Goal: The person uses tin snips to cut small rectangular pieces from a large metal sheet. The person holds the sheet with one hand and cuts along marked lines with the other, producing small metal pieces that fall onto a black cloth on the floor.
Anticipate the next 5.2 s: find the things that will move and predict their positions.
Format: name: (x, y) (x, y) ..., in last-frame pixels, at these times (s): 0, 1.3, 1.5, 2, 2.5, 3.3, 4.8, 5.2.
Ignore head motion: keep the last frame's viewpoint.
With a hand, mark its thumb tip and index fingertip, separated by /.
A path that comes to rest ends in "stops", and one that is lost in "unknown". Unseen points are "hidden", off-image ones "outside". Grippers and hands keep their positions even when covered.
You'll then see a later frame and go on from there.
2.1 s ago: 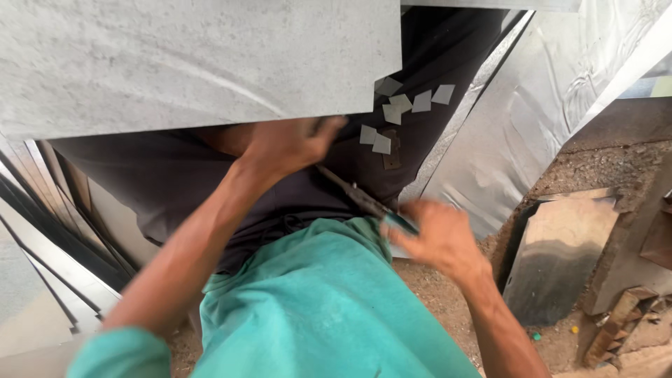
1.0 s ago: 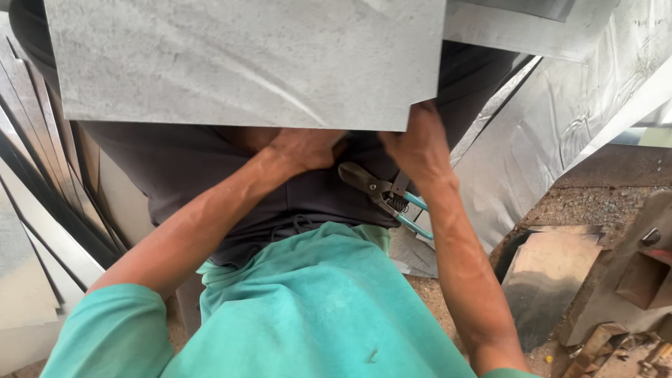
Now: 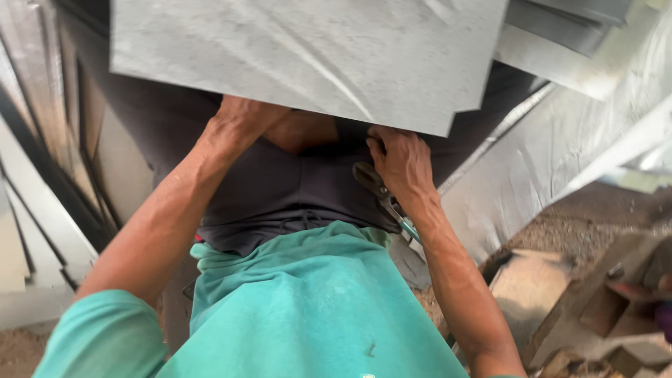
teal-handled tin snips: (386, 200) (386, 200) (386, 200) (394, 200) (398, 207) (419, 214) (447, 197) (487, 287)
left hand: (301, 84)/(309, 69) (299, 80)/(303, 70) (303, 83)/(306, 75) (319, 115)/(326, 100) (385, 182)/(396, 197) (464, 184)/(465, 212) (462, 171)/(462, 190) (476, 259)/(458, 277)
right hand: (373, 139)/(376, 130) (373, 142)/(373, 138) (374, 139)/(377, 137) (420, 247)/(436, 209) (393, 275)/(409, 257) (431, 253)/(404, 252) (416, 273)/(424, 278) (487, 266)/(481, 247)

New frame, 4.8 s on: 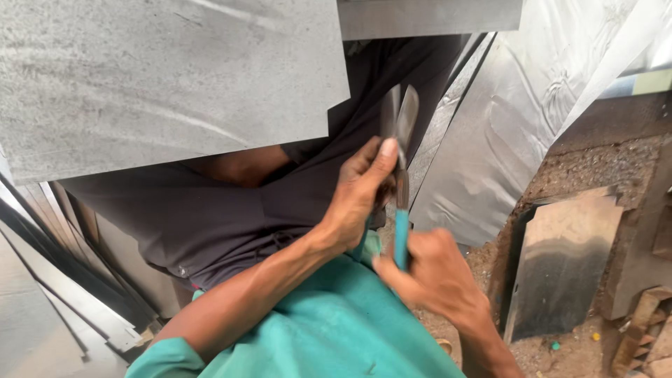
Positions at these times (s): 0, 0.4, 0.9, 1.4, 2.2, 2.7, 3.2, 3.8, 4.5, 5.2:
teal-handled tin snips: (400, 176) (458, 257) (405, 189) (567, 153) (347, 186) (350, 181) (435, 202) (416, 203) (410, 195) (416, 162)
mottled creased metal sheet: (168, 79) (168, 79) (168, 79) (207, 45) (335, 37) (331, 48) (298, 94) (273, 97) (221, 52) (476, 113)
left hand: (393, 149)/(407, 167) (429, 233)/(423, 256) (384, 174)/(396, 185) (141, 122)/(159, 145) (253, 133)/(257, 128) (225, 80)/(234, 115) (375, 125)/(364, 153) (415, 147)/(417, 134) (422, 122)/(416, 118) (164, 142)/(175, 115)
right hand: (393, 261)/(405, 263) (456, 235)/(448, 216) (381, 238)/(368, 227) (450, 208)/(462, 187) (350, 252)/(340, 224) (364, 239)/(360, 237) (413, 260)/(407, 231) (388, 261)/(384, 236) (390, 239)/(385, 232) (389, 213)/(385, 207)

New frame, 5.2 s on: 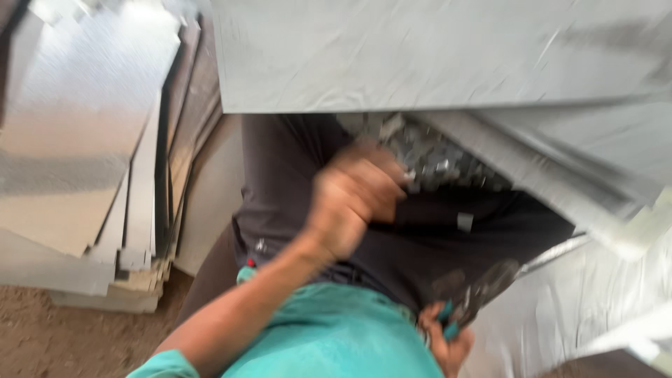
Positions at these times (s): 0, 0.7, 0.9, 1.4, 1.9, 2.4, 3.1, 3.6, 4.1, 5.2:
teal-handled tin snips: (475, 297) (389, 243) (387, 230) (381, 221) (468, 318) (441, 298) (438, 306) (435, 307) (433, 274) (476, 329)
smooth light gray metal sheet: (430, 53) (424, 104) (412, 111) (408, 126) (432, 184) (432, 183) (424, 172) (531, 217) (518, 209) (483, 191)
left hand: (375, 171)/(385, 158) (329, 167)/(333, 163) (327, 168)/(332, 165) (325, 157)/(328, 162) (485, 257)/(482, 253) (471, 259)/(470, 253) (435, 250)/(431, 227) (433, 214)/(436, 207) (424, 217)/(423, 211) (540, 297)/(538, 294)
right hand: (427, 321)/(426, 314) (399, 300)/(377, 269) (396, 285)/(378, 255) (398, 265)/(391, 264) (433, 362)/(427, 324) (415, 334)/(410, 320) (424, 344)/(419, 337) (422, 360)/(414, 335) (424, 329)/(412, 304) (429, 345)/(437, 319)

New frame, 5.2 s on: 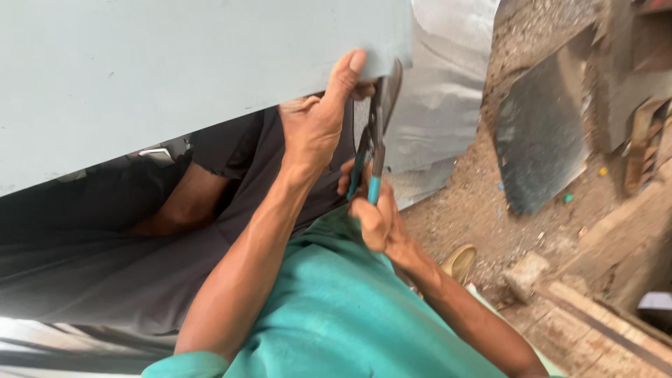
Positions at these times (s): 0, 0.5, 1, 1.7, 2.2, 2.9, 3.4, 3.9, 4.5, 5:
teal-handled tin snips: (375, 139) (372, 132) (330, 173) (314, 148) (301, 129) (224, 173) (191, 220) (195, 216) (359, 156) (349, 153)
smooth light gray metal sheet: (178, 68) (144, 61) (147, 2) (495, 34) (427, 79) stops
gray metal sheet with rust stains: hidden hidden outside outside outside outside outside (6, 180) (171, 146) (142, 157)
left hand: (360, 67)/(362, 59) (338, 73)/(336, 58) (306, 105)/(290, 90) (452, 163)/(447, 132) (27, 144)/outside (16, 290)/(21, 277) (61, 300)/(59, 286) outside/(44, 271) (293, 122)/(295, 107) (278, 121)/(279, 106)
right hand: (359, 205)/(346, 173) (366, 184)/(366, 173) (341, 198)/(337, 194) (332, 190)/(329, 172) (329, 178)/(325, 176) (290, 204)/(276, 208) (256, 257)/(229, 245) (255, 230)/(251, 232) (373, 231)/(350, 206) (374, 206)/(367, 201)

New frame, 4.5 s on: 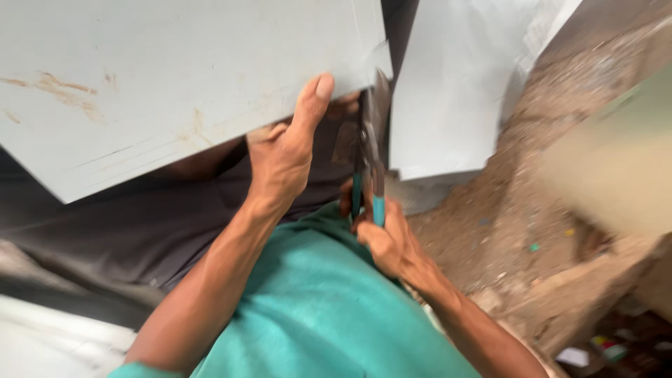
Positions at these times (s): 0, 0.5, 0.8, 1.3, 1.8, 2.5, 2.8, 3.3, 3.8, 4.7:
teal-handled tin snips: (373, 152) (360, 146) (392, 159) (356, 156) (309, 163) (369, 178) (417, 157) (397, 141) (400, 129) (361, 129)
gray metal sheet with rust stains: (184, 79) (152, 78) (132, 78) (220, 62) (290, 29) (283, 65) (220, 45) (198, 42) (141, 22) (427, 75)
left hand: (321, 95)/(325, 81) (313, 88)/(316, 72) (373, 81)/(365, 92) (116, 163)/(124, 140) (206, 141)/(210, 130) (218, 82)/(250, 114) (380, 66)/(388, 59) (383, 66)/(390, 56) (343, 59)/(342, 43) (255, 135)/(240, 26)
right hand: (365, 232)/(348, 200) (371, 207)/(363, 200) (396, 199)/(386, 189) (370, 219)/(362, 212) (338, 241)/(321, 206) (389, 225)/(381, 209) (381, 224)/(372, 182) (370, 208)/(360, 175) (411, 170)/(404, 165) (357, 176)/(348, 169)

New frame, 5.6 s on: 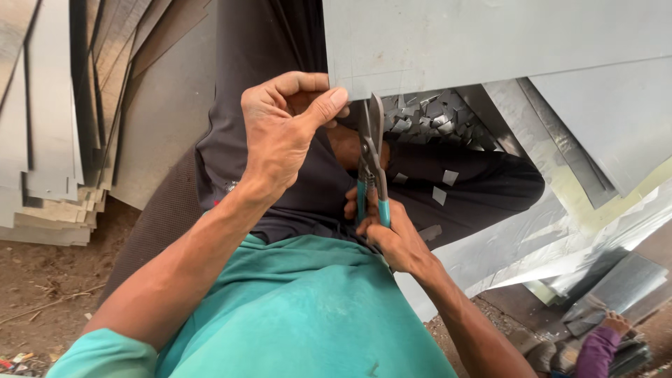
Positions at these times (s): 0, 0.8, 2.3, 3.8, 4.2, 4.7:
teal-handled tin snips: (372, 166) (395, 200) (434, 267) (409, 245) (423, 295) (451, 273)
light gray metal sheet with faint creases: (488, 40) (425, 90) (489, 111) (522, 207) (463, 168) (467, 163)
left hand: (341, 95)/(338, 85) (397, 114)/(384, 127) (487, 245)/(473, 235) (485, 124)/(443, 146) (468, 208)/(439, 225) (485, 244)/(482, 239)
right hand: (375, 233)/(349, 198) (398, 259)/(379, 235) (400, 287)/(396, 282) (392, 299)/(383, 288) (395, 321)/(391, 298) (416, 298)/(419, 271)

